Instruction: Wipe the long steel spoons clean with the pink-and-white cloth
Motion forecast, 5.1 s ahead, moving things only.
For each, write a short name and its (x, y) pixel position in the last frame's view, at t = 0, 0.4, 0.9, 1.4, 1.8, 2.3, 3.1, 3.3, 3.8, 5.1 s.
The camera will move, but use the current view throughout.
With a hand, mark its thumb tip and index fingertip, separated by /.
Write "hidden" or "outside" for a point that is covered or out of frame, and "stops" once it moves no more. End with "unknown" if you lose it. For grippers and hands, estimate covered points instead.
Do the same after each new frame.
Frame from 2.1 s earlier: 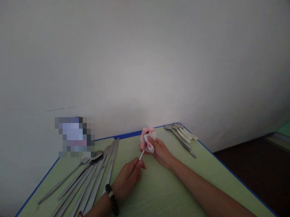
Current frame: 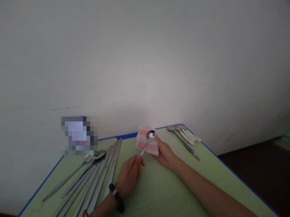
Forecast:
long steel spoon: (144, 149) (144, 152) (147, 152) (142, 149) (146, 153) (147, 153) (147, 156) (146, 156) (147, 155) (144, 154)
pink-and-white cloth: (148, 140) (155, 136) (151, 140) (155, 140) (151, 142) (151, 142) (153, 145) (151, 145) (151, 145) (150, 142)
left hand: (142, 155)/(144, 166) (144, 155)/(146, 163) (144, 157)/(147, 167) (141, 155)/(143, 163) (144, 159)/(148, 167) (145, 159)/(148, 168) (147, 162)/(149, 173) (146, 162)/(148, 172) (146, 161)/(147, 171) (145, 160)/(147, 169)
right hand: (155, 133)/(149, 135) (165, 130)/(157, 128) (159, 132)/(152, 132) (162, 131)/(155, 131) (152, 139)/(151, 137) (149, 143)/(149, 138) (150, 147)/(147, 141) (148, 146)/(148, 141) (148, 145)/(148, 139) (151, 139)/(150, 134)

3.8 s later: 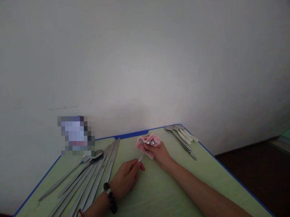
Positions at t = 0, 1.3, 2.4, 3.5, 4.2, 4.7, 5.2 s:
pink-and-white cloth: (148, 145) (146, 142) (150, 147) (153, 148) (151, 152) (150, 149) (149, 149)
right hand: (144, 144)/(145, 139) (148, 139)/(147, 134) (151, 143)/(145, 140) (158, 131)/(146, 133) (146, 148)/(143, 139) (150, 136)/(143, 141) (149, 137)/(146, 142)

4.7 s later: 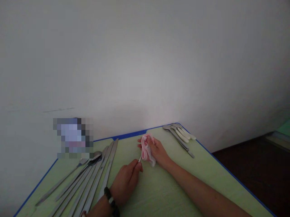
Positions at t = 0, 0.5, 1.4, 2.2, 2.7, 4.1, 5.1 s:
long steel spoon: (140, 159) (139, 155) (142, 153) (141, 152) (140, 152) (143, 156) (140, 150)
pink-and-white cloth: (148, 149) (147, 148) (150, 147) (150, 143) (149, 144) (149, 148) (148, 143)
left hand: (140, 163)/(141, 173) (139, 160)/(140, 169) (140, 157)/(140, 170) (138, 156)/(138, 168) (135, 155)/(142, 161) (138, 163)/(143, 163) (137, 157)/(140, 161)
right hand: (148, 136)/(141, 141) (147, 137)/(145, 142) (151, 132)/(144, 136) (158, 131)/(148, 133) (153, 133)/(148, 135) (147, 136)/(145, 140) (160, 129)/(148, 132)

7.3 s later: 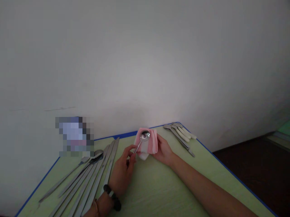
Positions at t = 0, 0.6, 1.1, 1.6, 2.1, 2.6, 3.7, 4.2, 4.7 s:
long steel spoon: (139, 145) (143, 147) (144, 149) (147, 154) (146, 152) (143, 156) (144, 158) (141, 160) (139, 157)
pink-and-white cloth: (147, 142) (147, 143) (147, 144) (148, 143) (145, 146) (143, 149) (145, 150) (145, 142) (145, 142)
left hand: (135, 154)/(136, 146) (137, 158)/(140, 147) (139, 160)/(143, 149) (150, 182)/(154, 172) (153, 180)/(153, 178) (156, 188)/(149, 193) (158, 192)/(151, 202) (156, 193)/(148, 206) (155, 185)/(148, 196)
right hand: (152, 132)/(146, 133) (154, 130)/(145, 134) (145, 141)/(144, 139) (146, 137)/(146, 138) (144, 141)/(143, 141) (143, 142)/(140, 144) (148, 134)/(141, 142) (151, 133)/(145, 136) (152, 133)/(146, 135)

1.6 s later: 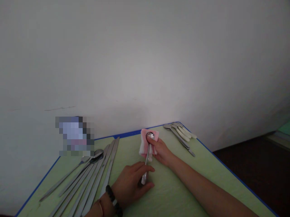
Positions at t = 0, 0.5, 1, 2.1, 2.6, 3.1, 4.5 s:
long steel spoon: (148, 154) (146, 152) (143, 155) (144, 158) (141, 160) (139, 157) (139, 156)
pink-and-white cloth: (149, 143) (145, 145) (143, 149) (145, 149) (145, 142) stops
left hand: (151, 182)/(154, 171) (153, 180)/(154, 178) (156, 187)/(149, 193) (159, 192)/(152, 202) (157, 193)/(148, 205) (155, 185)/(149, 195) (149, 184)/(139, 197)
right hand: (147, 137)/(146, 138) (145, 141)/(143, 140) (143, 142)/(140, 143) (148, 133)/(141, 142) (151, 132)/(145, 136) (152, 133)/(146, 134) (152, 132)/(146, 132)

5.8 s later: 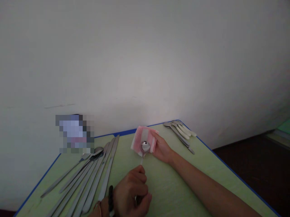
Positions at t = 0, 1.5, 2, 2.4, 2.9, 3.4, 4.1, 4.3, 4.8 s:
long steel spoon: (143, 157) (142, 148) (140, 147) (140, 150) (141, 149) (143, 150) (138, 145) stops
pink-and-white cloth: (144, 140) (144, 142) (146, 138) (148, 135) (145, 139) (146, 139) (150, 133) (149, 133) (146, 134)
left hand: (151, 192)/(136, 202) (147, 176)/(142, 190) (138, 156)/(141, 148) (140, 156)/(144, 152) (140, 155)/(144, 154) (142, 155)/(145, 159) (140, 149)/(142, 153) (140, 149)/(142, 154) (140, 152)/(143, 156)
right hand: (150, 130)/(143, 132) (143, 139)/(142, 136) (145, 136)/(145, 133) (148, 132)/(147, 130) (143, 140)/(144, 135) (147, 133)/(145, 132) (155, 129)/(150, 127) (159, 126)/(151, 126) (151, 131)/(148, 130)

